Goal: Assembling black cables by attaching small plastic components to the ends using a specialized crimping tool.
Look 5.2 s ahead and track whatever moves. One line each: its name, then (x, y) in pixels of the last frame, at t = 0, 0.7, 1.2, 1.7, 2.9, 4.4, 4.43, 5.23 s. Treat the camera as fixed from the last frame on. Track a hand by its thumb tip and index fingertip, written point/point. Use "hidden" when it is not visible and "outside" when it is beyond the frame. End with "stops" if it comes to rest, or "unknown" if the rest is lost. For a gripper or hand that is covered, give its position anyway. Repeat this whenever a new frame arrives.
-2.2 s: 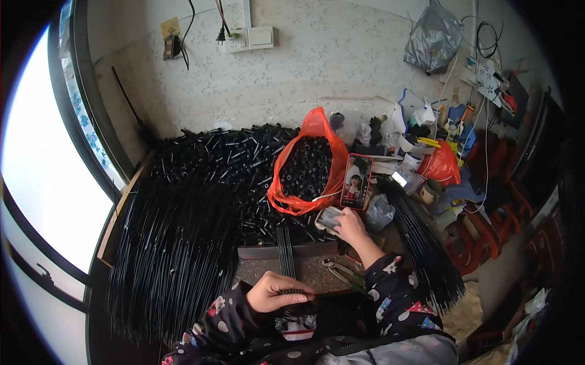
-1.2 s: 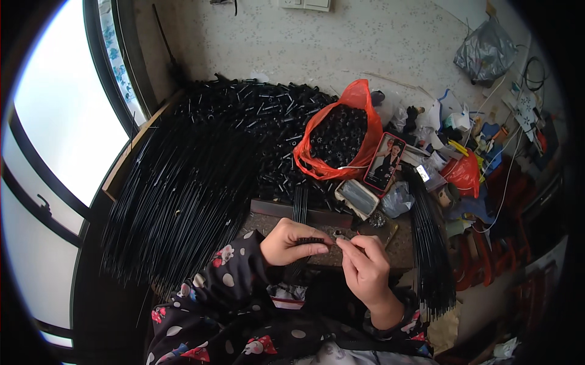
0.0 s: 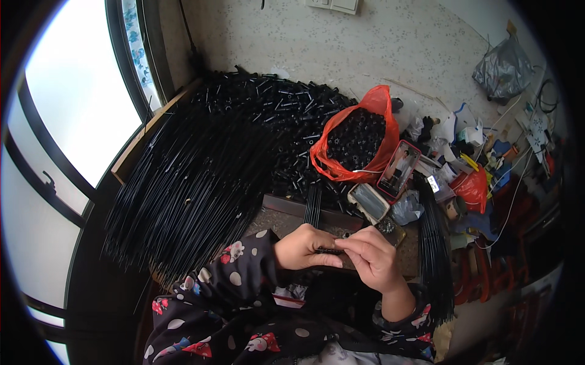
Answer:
bundle of black umbrella ribs: (312, 219) (313, 226) (310, 232) (307, 235) (306, 235) (306, 236) (306, 237) (306, 241)
left hand: (339, 267)/(343, 251) (327, 273)/(335, 261) (298, 280)/(314, 246) (294, 282)/(310, 249) (297, 282)/(309, 249) (295, 280)/(311, 250) (295, 280)/(311, 249) (294, 286)/(310, 255)
right hand: (347, 252)/(341, 245) (334, 257)/(323, 241) (337, 206)/(336, 205) (369, 206)/(371, 204) (333, 214)/(327, 211) (364, 200)/(367, 197) (365, 203)/(368, 200) (335, 215)/(329, 212)

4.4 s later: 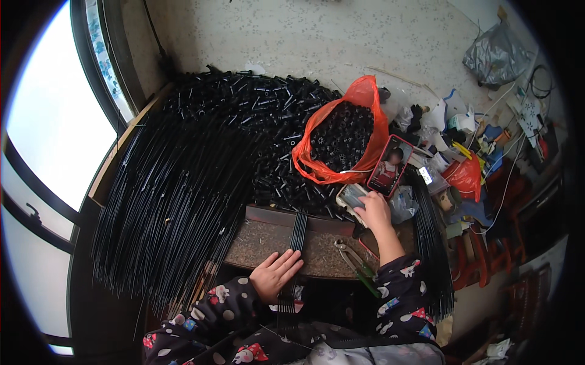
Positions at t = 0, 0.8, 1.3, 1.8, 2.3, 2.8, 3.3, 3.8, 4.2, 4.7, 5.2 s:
bundle of black umbrella ribs: (296, 246) (297, 251) (297, 252) (297, 251) (298, 252) (297, 250) (295, 277) (354, 331) (295, 274) (388, 261) (303, 285)
left hand: (288, 292)/(302, 260) (289, 298)/(302, 266) (292, 302)/(303, 266) (293, 302)/(302, 266) (292, 302)/(303, 266) (291, 301)/(302, 265) (298, 303)/(302, 267) (307, 304)/(318, 284) (276, 241)/(285, 252) (325, 302)/(349, 294) (326, 254)/(326, 250)
right hand: (357, 204)/(359, 200) (325, 220)/(319, 217) (323, 219)/(318, 217) (323, 219)/(318, 217) (319, 214)/(319, 212) (326, 213)/(322, 212) (324, 300)/(294, 252) outside (307, 291)/(282, 288) (422, 240)/(406, 229) (307, 269)/(299, 259)

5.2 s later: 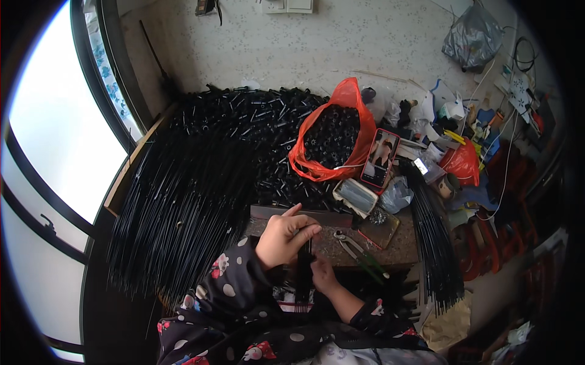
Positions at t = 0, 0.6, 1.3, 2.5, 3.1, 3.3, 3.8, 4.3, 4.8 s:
bundle of black umbrella ribs: (303, 269) (311, 287) hidden (314, 282) (305, 290) (306, 290) (315, 291) (306, 296) (304, 306)
short black plastic hub: hidden hidden hidden hidden (287, 244) (289, 216) (290, 231) (291, 247) (293, 264)
long black plastic runner: hidden hidden hidden hidden hidden hidden (284, 183) (290, 241) (270, 261)
thin metal wire: (310, 245) (297, 256) (295, 262) (307, 252) (294, 263) (296, 260) (313, 262) (298, 264) (301, 268)
left hand: (319, 234)/(320, 232) (284, 257)/(283, 251) (281, 263)/(281, 261) (288, 151)/(290, 142) (290, 242)/(291, 236) (292, 222)/(286, 214) (295, 189)/(286, 184) (303, 237)/(301, 241) (287, 269)/(294, 262)
right hand: (308, 257)/(300, 250) (318, 259)/(310, 257) unknown

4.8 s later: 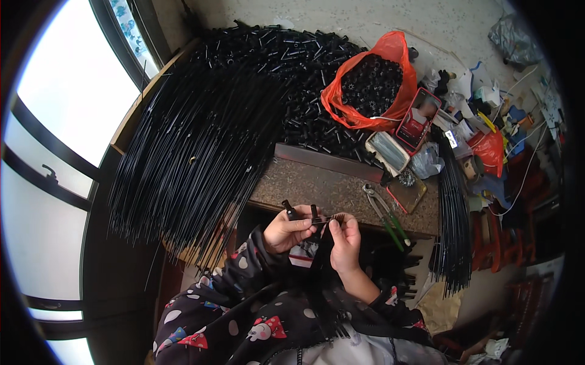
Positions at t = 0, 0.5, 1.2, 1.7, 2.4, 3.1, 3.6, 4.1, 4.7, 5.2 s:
bundle of black umbrella ribs: (322, 265) (322, 266) (321, 264) (317, 261) (311, 267) (318, 262) (317, 261) (318, 263) (330, 294) (317, 250)
short black plastic hub: (315, 216) (323, 217) (321, 215) (318, 218) (307, 237) (322, 228) hidden hidden hidden hidden
long black plastic runner: (290, 210) (293, 210) (299, 216) (292, 218) (288, 221) (325, 196) (325, 202) (322, 220) (322, 267) (339, 205)
thin metal wire: (324, 221) (329, 222) (317, 222) (311, 222) hidden hidden hidden hidden hidden hidden
thin metal wire: hidden hidden hidden hidden hidden (335, 222) (335, 220) hidden hidden (341, 234)
left hand: (308, 221)/(316, 213) (315, 222)/(320, 214) (319, 228)/(319, 214) (313, 229)/(316, 220) (302, 239)/(306, 233) (328, 211)/(334, 197) (324, 216)/(322, 208) (322, 224)/(325, 218) (314, 266)/(321, 256) (334, 231)/(334, 212)
right hand: (332, 222)/(332, 219) (330, 226)/(332, 223) (328, 225)/(330, 221) (325, 228)/(317, 223) (316, 240)/(306, 239) (326, 232)/(324, 233) (323, 231)/(320, 231) (324, 240)/(317, 234) (323, 272)/(317, 256) (331, 230)/(334, 222)

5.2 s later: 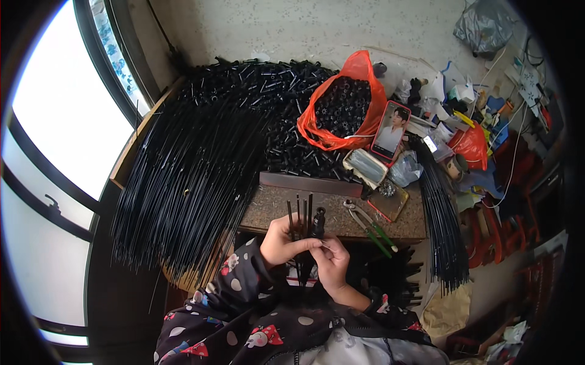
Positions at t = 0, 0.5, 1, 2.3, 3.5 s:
bundle of black umbrella ribs: (303, 265) (297, 269) (297, 260) (295, 222) (262, 223)
green-handled pliers: (369, 226) (369, 226) (369, 226) (349, 232) (316, 274)
long black plastic runner: (319, 222) (308, 241) (303, 223) (307, 209) (265, 206)
thin metal wire: (324, 247) (318, 244) (311, 241) hidden hidden
left hand: (316, 245)/(314, 228) (304, 269)/(311, 252) (310, 251)/(312, 240) (322, 234)/(314, 195) (293, 263)/(291, 208)
right hand: (315, 245)/(318, 237) (304, 266)/(310, 252) (304, 249)/(315, 239) (352, 254)/(350, 246) (323, 302)/(316, 295)

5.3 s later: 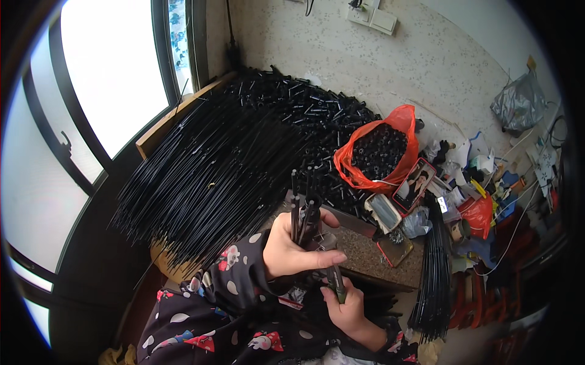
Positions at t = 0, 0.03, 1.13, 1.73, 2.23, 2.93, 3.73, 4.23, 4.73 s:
bundle of black umbrella ribs: (303, 228) (303, 229) (289, 222) (301, 223) (298, 223) (311, 225) (313, 229) (303, 228) (318, 232)
green-handled pliers: (334, 269) (334, 268) (356, 256) (342, 263) (346, 258) (332, 288) (334, 282) (385, 238) (381, 232)
long black plastic runner: (313, 215) (313, 215) (299, 212) (314, 214) (313, 215) (325, 218) (323, 223) (306, 226) (321, 232)
left hand: (337, 259)/(335, 228) (337, 259)/(335, 227) (305, 240)/(304, 233) (326, 235)/(320, 220) (328, 267)/(321, 220) (328, 277)/(329, 228) (340, 260)/(327, 238) (337, 249)/(330, 224) (343, 258)/(340, 234)
right hand: (318, 293)/(321, 286) (320, 290)/(324, 282) (387, 280)/(388, 267) (351, 274)/(363, 248) (358, 272)/(366, 254) (340, 321)/(323, 325) (331, 304)/(322, 281) (370, 255)/(371, 254) (393, 244)/(393, 238)

